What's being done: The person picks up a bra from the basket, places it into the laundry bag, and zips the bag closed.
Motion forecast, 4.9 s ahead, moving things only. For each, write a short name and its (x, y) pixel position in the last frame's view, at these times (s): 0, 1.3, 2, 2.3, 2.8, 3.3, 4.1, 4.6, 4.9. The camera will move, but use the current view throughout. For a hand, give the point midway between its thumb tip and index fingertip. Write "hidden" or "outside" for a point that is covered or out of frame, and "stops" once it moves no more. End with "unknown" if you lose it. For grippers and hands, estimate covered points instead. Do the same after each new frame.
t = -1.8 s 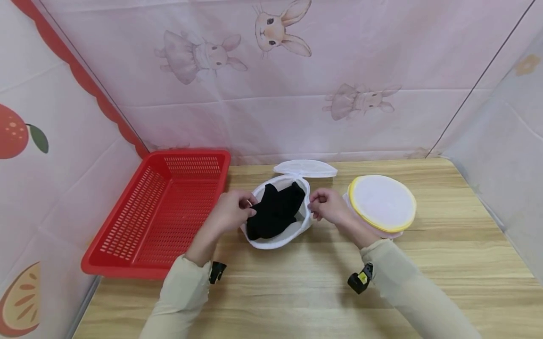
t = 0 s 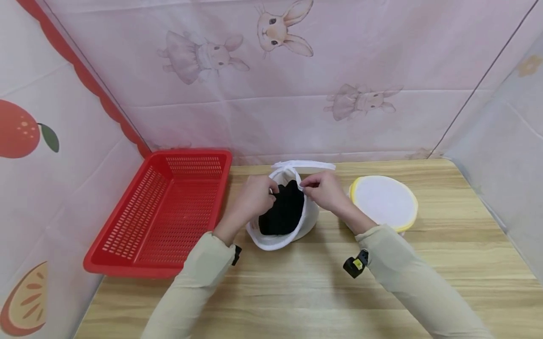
black bra: (282, 210) (290, 216) (293, 211) (294, 208) (294, 208) (294, 208) (300, 208) (295, 213) (290, 209)
white round mesh laundry bag: (283, 212) (284, 213) (286, 211) (287, 210) (288, 209) (290, 208) (295, 207) (292, 208) (287, 206)
left hand: (271, 195) (295, 193) (299, 190) (280, 188) (255, 193) (255, 195) (260, 188) (267, 186) (262, 184)
right hand: (299, 189) (301, 191) (311, 189) (316, 189) (320, 190) (322, 191) (309, 194) (301, 202) (304, 205)

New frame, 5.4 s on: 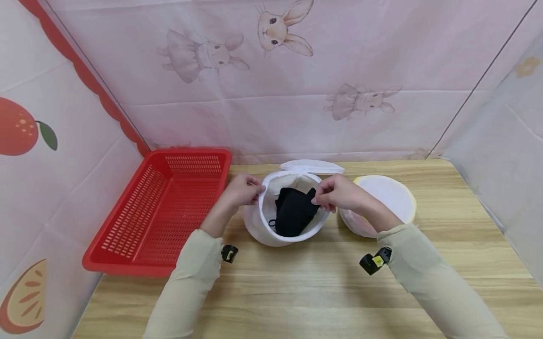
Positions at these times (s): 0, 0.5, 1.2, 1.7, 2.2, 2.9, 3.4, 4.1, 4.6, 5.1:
black bra: (294, 210) (297, 206) (295, 208) (292, 207) (292, 209) (294, 212) (289, 210) (277, 207) stops
left hand: (260, 188) (256, 178) (262, 178) (265, 179) (265, 179) (268, 181) (259, 182) (246, 184) (244, 186) (241, 186)
right hand: (312, 203) (314, 197) (289, 186) (274, 182) (272, 187) (274, 184) (269, 185) (311, 171) (321, 184) (314, 196)

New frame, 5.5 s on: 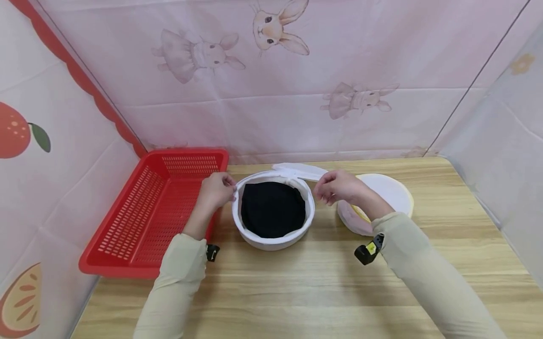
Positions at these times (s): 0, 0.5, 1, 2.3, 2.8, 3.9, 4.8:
right hand: (313, 191) (319, 176) (319, 176) (323, 168) (322, 168) (316, 159) (321, 179)

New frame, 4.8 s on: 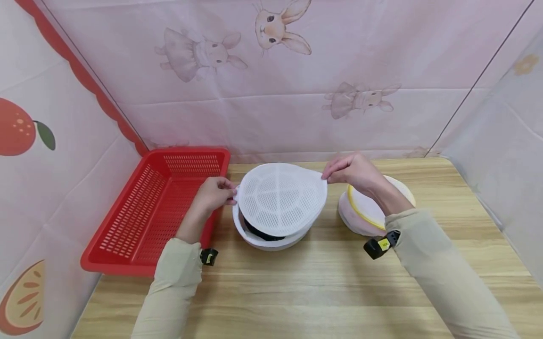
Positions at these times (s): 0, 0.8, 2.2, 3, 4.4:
white round mesh laundry bag: (278, 207) (277, 208) (285, 221) (284, 221) (279, 229)
left hand: (233, 190) (237, 193) (246, 199) (249, 193) (274, 185)
right hand: (322, 179) (316, 198) (306, 190) (312, 193) (308, 195)

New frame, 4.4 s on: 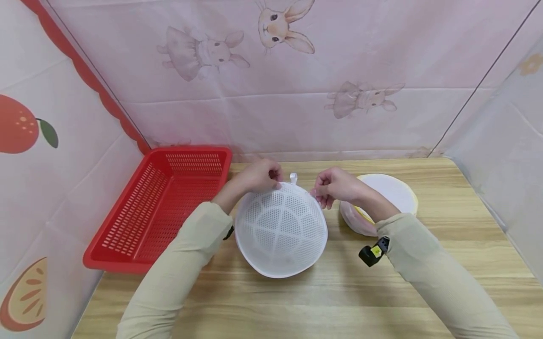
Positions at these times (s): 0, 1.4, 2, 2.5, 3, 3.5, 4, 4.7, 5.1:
white round mesh laundry bag: (281, 229) (277, 222) (273, 226) (275, 228) (283, 224) (284, 214) (284, 216) (280, 220) (283, 222)
left hand: (276, 185) (253, 181) (262, 178) (261, 185) (261, 183) (253, 178) (248, 184) (269, 172) (272, 177)
right hand: (310, 195) (317, 197) (314, 200) (312, 195) (315, 185) (326, 184) (325, 186) (320, 193) (321, 188)

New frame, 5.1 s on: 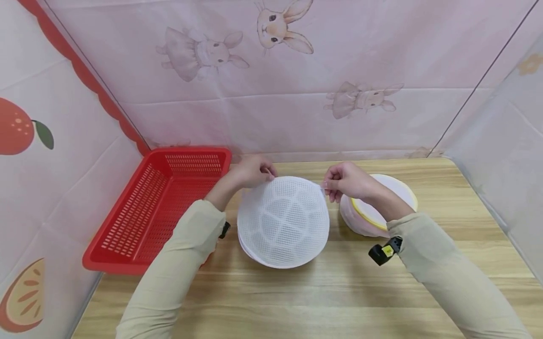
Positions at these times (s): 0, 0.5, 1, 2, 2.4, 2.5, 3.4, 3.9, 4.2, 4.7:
white round mesh laundry bag: (283, 222) (291, 225) (300, 229) (294, 215) (292, 215) (292, 215) (299, 215) (301, 214) (301, 214) (297, 212)
left hand: (271, 177) (274, 184) (279, 189) (264, 177) (258, 179) (258, 180) (277, 176) (279, 175) (278, 173) (268, 172)
right hand: (320, 188) (318, 181) (316, 179) (320, 172) (322, 175) (321, 174) (314, 169) (314, 167) (315, 167) (323, 170)

